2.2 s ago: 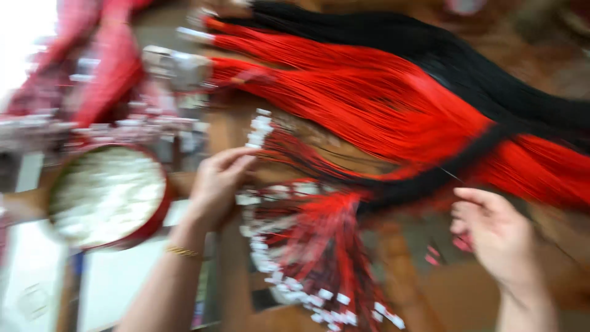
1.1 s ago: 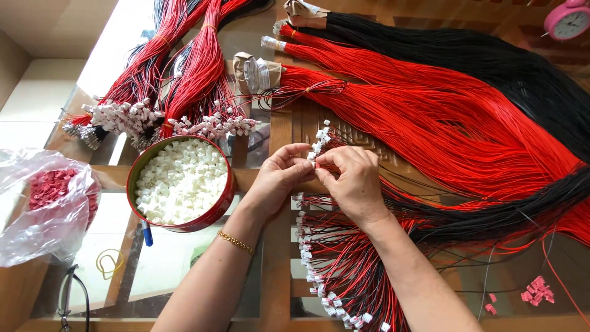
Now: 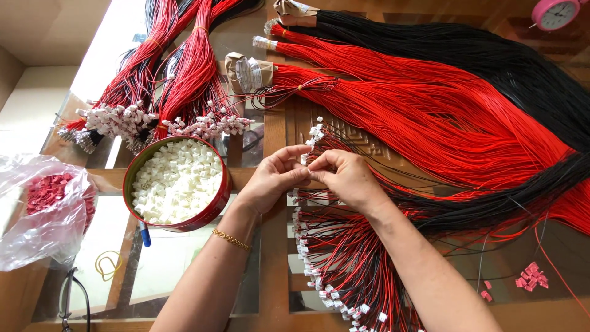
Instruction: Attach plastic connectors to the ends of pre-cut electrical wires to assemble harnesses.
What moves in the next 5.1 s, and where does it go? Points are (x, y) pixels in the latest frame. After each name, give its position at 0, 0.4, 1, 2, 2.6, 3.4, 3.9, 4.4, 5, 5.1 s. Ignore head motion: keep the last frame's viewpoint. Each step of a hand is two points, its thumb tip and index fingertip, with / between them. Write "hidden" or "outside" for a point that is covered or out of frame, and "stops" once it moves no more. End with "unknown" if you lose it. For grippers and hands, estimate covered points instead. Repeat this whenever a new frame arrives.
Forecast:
red and black wire lead with white connector: (307, 168) (290, 191) hidden hidden hidden hidden hidden hidden hidden hidden
red and black wire lead with white connector: hidden (298, 156) (308, 151) (315, 146) (307, 148) (307, 152) (307, 160) (298, 186) hidden hidden
small pink plastic clip: hidden hidden hidden (447, 194) (309, 153) (310, 157) (310, 163) hidden hidden hidden
left hand: (307, 172)/(307, 148) (295, 163)/(294, 152) (301, 148)/(304, 147) (309, 150)/(312, 143) (304, 152)/(301, 140) (304, 156)/(302, 140) (307, 162)/(306, 137) (300, 185)/(308, 161) (303, 154)/(300, 143) (304, 153)/(300, 136)
right hand: (309, 179)/(309, 174) (314, 216)/(309, 208) (530, 287)/(529, 276) (447, 203)/(451, 190) (312, 162)/(310, 155) (309, 164)/(311, 157) (311, 170)/(311, 163) (319, 188)/(319, 182) (396, 213)/(392, 191) (441, 225)/(438, 202)

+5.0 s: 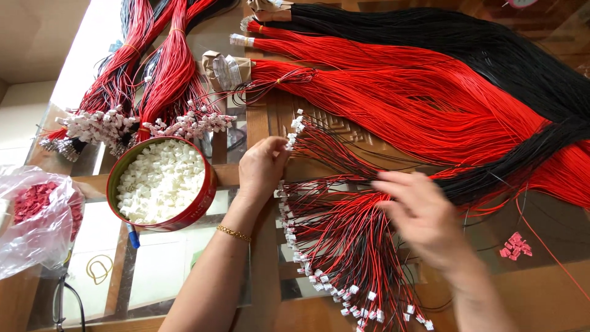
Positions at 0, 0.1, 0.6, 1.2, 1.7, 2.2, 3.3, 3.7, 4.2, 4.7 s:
red and black wire lead with white connector: (289, 146) (288, 146) (299, 132) (313, 148) (307, 148) (298, 152) (297, 154) (298, 156) (305, 179) (282, 184)
small pink plastic clip: hidden hidden hidden (506, 262) (411, 178) (302, 155) (300, 159) (301, 161) hidden hidden
left hand: (288, 155)/(284, 144) (289, 154)/(283, 137) (293, 139)/(293, 130) (309, 154)/(311, 147) (301, 152)/(308, 145) (298, 157)/(298, 145) (298, 159)/(294, 140) (297, 161)/(293, 139) (308, 175)/(308, 145) (286, 146)/(288, 137)
right hand: (380, 207)/(375, 186) (425, 216)/(420, 193) (515, 282)/(514, 270) (509, 268)/(508, 265) (407, 188)/(415, 171) (308, 160)/(306, 152) (300, 162)/(301, 158) (303, 165)/(300, 160) (308, 181)/(307, 175) (311, 202)/(306, 188)

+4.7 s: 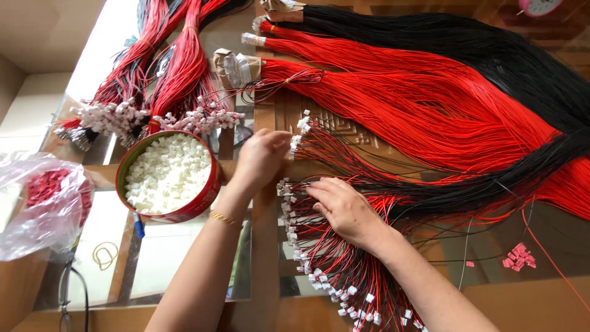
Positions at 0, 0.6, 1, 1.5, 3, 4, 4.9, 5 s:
red and black wire lead with white connector: (293, 146) (294, 143) (288, 140) (323, 137) (310, 160) (309, 162) (299, 194) (292, 194)
small pink plastic clip: (470, 264) (470, 264) (470, 264) (470, 264) (311, 162) (312, 165) hidden hidden
left hand: (291, 149)/(292, 140) (295, 152)/(297, 141) (289, 147)/(294, 141) (317, 140)/(320, 134) (306, 156)/(307, 146) (307, 160)/(308, 145) (287, 157)/(291, 148) (291, 162)/(292, 152)
right hand: (312, 205)/(308, 190) (324, 207)/(308, 198) (332, 211)/(309, 199) (523, 287)/(521, 275) (313, 167)/(313, 162) (312, 170)/(312, 164) (320, 196)/(315, 194) (320, 199)/(314, 195)

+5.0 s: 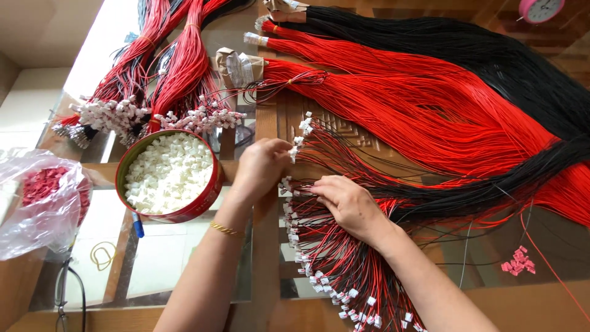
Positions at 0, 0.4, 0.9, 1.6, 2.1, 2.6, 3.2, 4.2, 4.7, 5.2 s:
red and black wire lead with white connector: (293, 152) (299, 139) (316, 144) (314, 146) (308, 150) (302, 151) (303, 154) (290, 184) (288, 188) hidden
small pink plastic clip: hidden hidden (533, 277) (504, 275) (389, 177) (308, 157) (306, 161) hidden hidden hidden
small pink plastic clip: hidden hidden hidden hidden (498, 282) (498, 282) (498, 282) (498, 282) (498, 282) (518, 274)
left hand: (290, 159)/(292, 149) (299, 150)/(295, 145) (310, 152)/(310, 146) (310, 153)/(311, 146) (304, 155)/(307, 144) (302, 156)/(300, 142) (301, 160)/(299, 145) (288, 150)/(291, 139) (296, 157)/(297, 149) (304, 147)/(310, 141)
right hand: (319, 196)/(313, 192) (325, 195)/(317, 186) (548, 295)/(545, 285) (504, 278)/(509, 274) (396, 183)/(396, 168) (309, 165)/(308, 158) (305, 170)/(307, 160) (312, 186)/(307, 181) (319, 201)/(311, 191) (503, 252)/(500, 241)

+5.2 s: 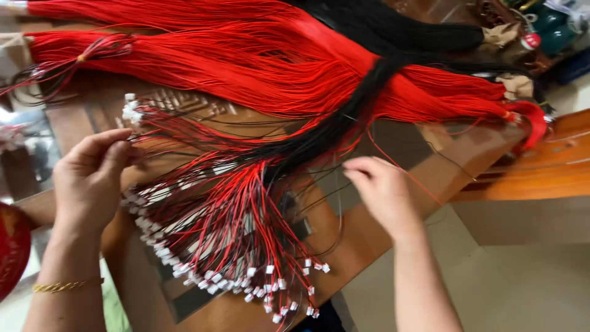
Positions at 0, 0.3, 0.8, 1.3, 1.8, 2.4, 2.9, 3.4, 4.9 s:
red and black wire lead with white connector: (130, 137) (133, 139) (131, 145) (116, 154) (113, 152) (111, 155) (126, 174) (128, 203) hidden
red and black wire lead with white connector: hidden hidden hidden hidden hidden hidden hidden (121, 151) (124, 134)
small pink plastic clip: (352, 199) (361, 189) (249, 178) outside outside (6, 188) (51, 194) hidden hidden
left hand: (126, 146)/(130, 136) (130, 150)/(136, 144) (125, 153)/(128, 140) (120, 154)/(122, 142) (119, 156)/(114, 140) (120, 163)/(112, 140) (127, 171)/(117, 140) (113, 159)/(112, 145) (115, 147)/(122, 138)
right hand: (348, 176)/(345, 168) (361, 192)/(362, 187) (291, 168)/(284, 163) (131, 156)/(133, 149) (129, 163)/(124, 155) (124, 173)/(122, 165) (133, 177)/(129, 172) (161, 188)/(154, 187) (365, 164)/(365, 161)

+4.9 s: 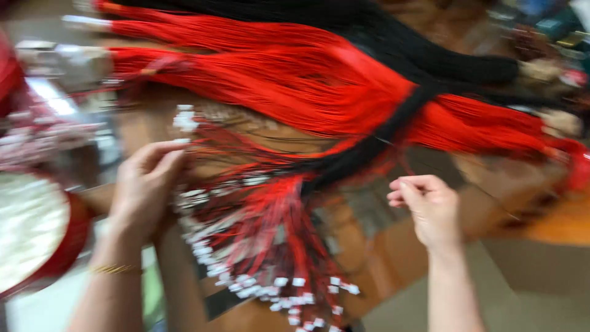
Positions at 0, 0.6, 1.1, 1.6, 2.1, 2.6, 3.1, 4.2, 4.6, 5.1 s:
red and black wire lead with white connector: (183, 142) (177, 154) (177, 157) (179, 158) (176, 158) (183, 174) (190, 210) hidden hidden hidden
red and black wire lead with white connector: hidden hidden hidden hidden hidden (175, 159) (186, 156) (190, 162) (174, 161) (171, 166)
small pink plastic clip: (396, 184) (187, 153) (179, 162) (180, 163) (178, 164) (186, 170) hidden hidden hidden hidden
small pink plastic clip: (379, 222) (379, 222) (379, 222) (379, 222) (379, 222) (379, 222) (379, 222) (248, 190) (188, 175) (157, 175)
left hand: (175, 153)/(181, 145) (175, 156)/(180, 156) (176, 156)/(176, 154) (175, 157)/(175, 152) (175, 157)/(174, 151) (182, 163)/(178, 149) (183, 171)/(181, 160) (184, 167)/(186, 159) (176, 168)/(172, 154) (178, 169)/(173, 154)
right hand: (401, 185)/(400, 182) (193, 156)/(186, 153) (182, 168)/(181, 164) (182, 168)/(182, 165) (181, 168)/(178, 163) (176, 178)/(179, 169) (225, 201)/(214, 202) (401, 192)/(400, 192) (212, 172)/(211, 156) (182, 173)/(181, 166)

